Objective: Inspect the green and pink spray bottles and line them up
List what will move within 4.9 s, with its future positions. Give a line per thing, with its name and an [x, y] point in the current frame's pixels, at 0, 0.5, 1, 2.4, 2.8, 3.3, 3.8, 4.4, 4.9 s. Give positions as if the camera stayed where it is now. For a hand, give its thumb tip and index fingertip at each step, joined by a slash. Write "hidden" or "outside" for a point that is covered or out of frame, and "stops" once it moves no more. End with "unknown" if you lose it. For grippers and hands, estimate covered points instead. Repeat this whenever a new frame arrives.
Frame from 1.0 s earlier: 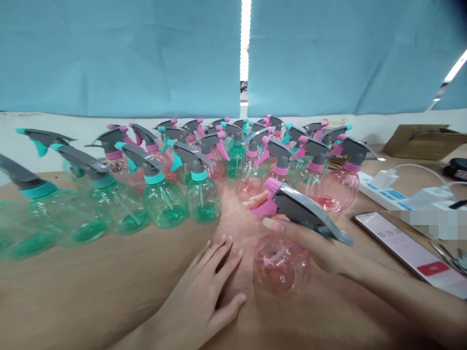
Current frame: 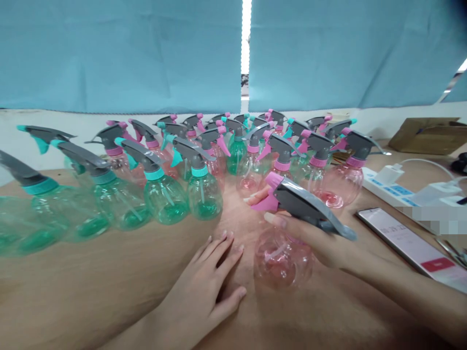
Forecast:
right hand: [266, 216]/[277, 231] [271, 217]/[285, 224] [272, 214]/[292, 224] [264, 216]/[256, 215] [263, 221]/[261, 217] [266, 216]/[278, 225] [264, 217]/[264, 222] [261, 220]/[266, 220] [261, 223]/[283, 233]

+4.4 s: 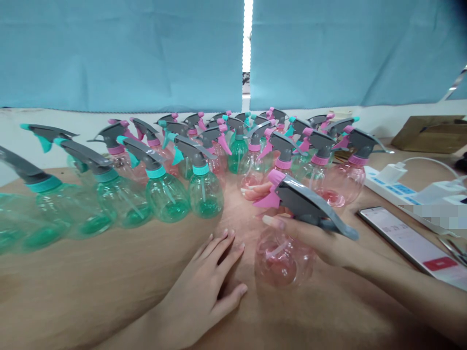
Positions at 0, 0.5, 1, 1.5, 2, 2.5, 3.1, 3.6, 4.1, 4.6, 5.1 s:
pink spray bottle with grey head: [288, 238] [288, 238] [288, 239] [290, 240] [291, 242] [290, 239] [290, 239] [290, 240] [291, 241] [289, 244] [264, 212]
right hand: [262, 218]/[267, 218] [262, 221]/[284, 230] [261, 221]/[284, 234] [264, 221]/[264, 222] [270, 220]/[281, 228] [265, 223]/[296, 231] [266, 216]/[255, 202] [266, 219]/[267, 222] [267, 211]/[284, 224] [262, 223]/[268, 219] unknown

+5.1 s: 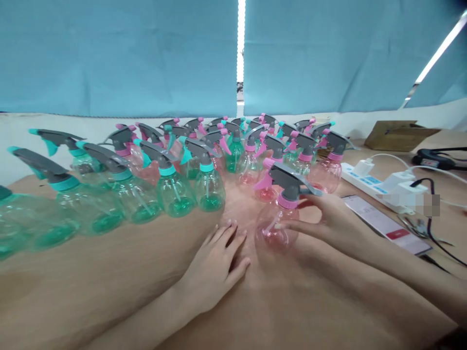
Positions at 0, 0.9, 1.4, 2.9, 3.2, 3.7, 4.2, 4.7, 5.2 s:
pink spray bottle with grey head: [263, 198] [241, 178] stops
pink spray bottle with grey head: [271, 172] [271, 172] [271, 172] [324, 232] [340, 239] [321, 215] [295, 201] [299, 200] [294, 201]
left hand: [248, 259]/[246, 233] [244, 261]/[244, 236] [244, 260]/[244, 237] [303, 264]/[286, 212] [307, 278]/[298, 217] [265, 271]/[264, 227] [251, 261]/[256, 227] stops

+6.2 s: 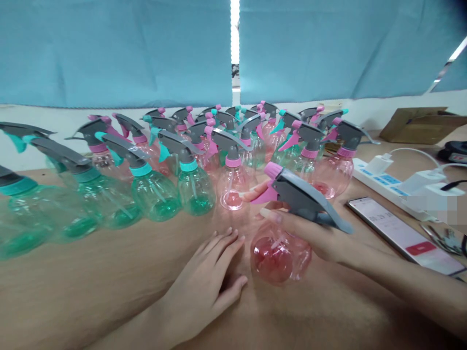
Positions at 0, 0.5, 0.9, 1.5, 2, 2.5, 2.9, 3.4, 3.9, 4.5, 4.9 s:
pink spray bottle with grey head: [285, 234] [285, 233] [293, 231] [295, 234] [289, 228] stops
right hand: [261, 217]/[249, 192] [262, 210]/[263, 206] [266, 207]/[270, 210] [266, 211]/[268, 218] [266, 207]/[253, 197] [267, 210]/[263, 206] [268, 212]/[260, 200] [268, 206]/[273, 211] [264, 210]/[264, 205] [270, 212]/[273, 214] [267, 208]/[274, 214]

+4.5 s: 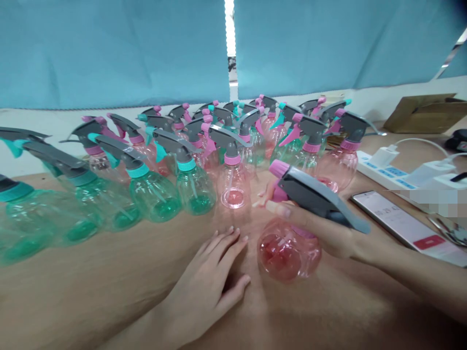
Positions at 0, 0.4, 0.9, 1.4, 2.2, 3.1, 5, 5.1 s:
right hand: [272, 211]/[275, 212] [268, 207]/[275, 212] [268, 206]/[267, 201] [269, 205]/[283, 210] [266, 209]/[264, 203] [267, 213]/[257, 203] unknown

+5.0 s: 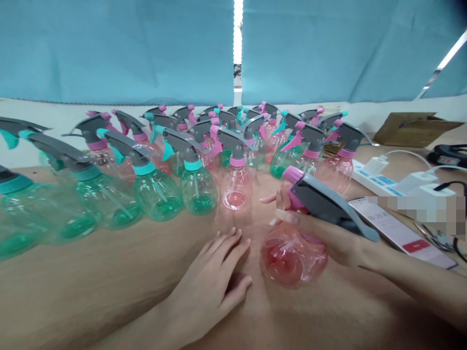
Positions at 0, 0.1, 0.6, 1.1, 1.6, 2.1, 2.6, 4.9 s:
pink spray bottle with grey head: hidden [298, 237] [295, 233] [290, 218] [273, 178] [271, 173] [270, 169] [270, 169]
pale pink spray bottle with grey head: [306, 166] [306, 166] [306, 166] [306, 166] [306, 166] [306, 166] [306, 166] [291, 237]
left hand: [247, 277]/[252, 244] [247, 276]/[251, 243] [247, 275]/[250, 243] [247, 275]/[249, 244] [246, 275]/[249, 243] [249, 268]/[254, 241] [282, 247]/[284, 226] [251, 271]/[248, 234]

